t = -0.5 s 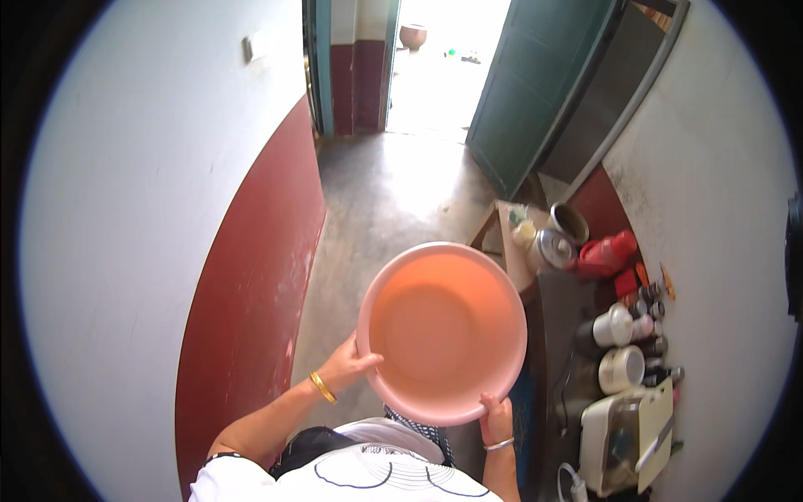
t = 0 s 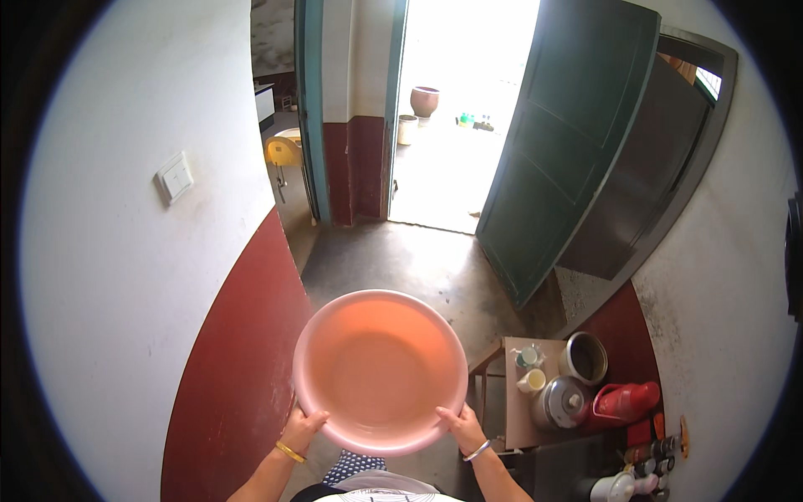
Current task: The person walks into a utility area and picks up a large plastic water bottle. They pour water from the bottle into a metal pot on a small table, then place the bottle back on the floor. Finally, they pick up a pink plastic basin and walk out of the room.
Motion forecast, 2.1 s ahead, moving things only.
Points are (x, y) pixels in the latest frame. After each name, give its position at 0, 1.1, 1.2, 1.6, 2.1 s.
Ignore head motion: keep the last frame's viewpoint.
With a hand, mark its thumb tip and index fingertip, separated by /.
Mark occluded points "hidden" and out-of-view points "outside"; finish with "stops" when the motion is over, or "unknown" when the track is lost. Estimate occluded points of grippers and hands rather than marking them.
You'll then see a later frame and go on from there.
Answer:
pink plastic basin: (380, 371) (346, 163) (335, 162) (302, 149) (250, 151)
left hand: (326, 414)/(324, 401) (325, 165)/(316, 165) (314, 160)/(308, 160) (291, 138)/(286, 138) (237, 149)/(231, 152)
right hand: (438, 408)/(438, 399) (378, 175)/(376, 181) (366, 174)/(364, 181) (330, 160)/(325, 167) (275, 154)/(273, 160)

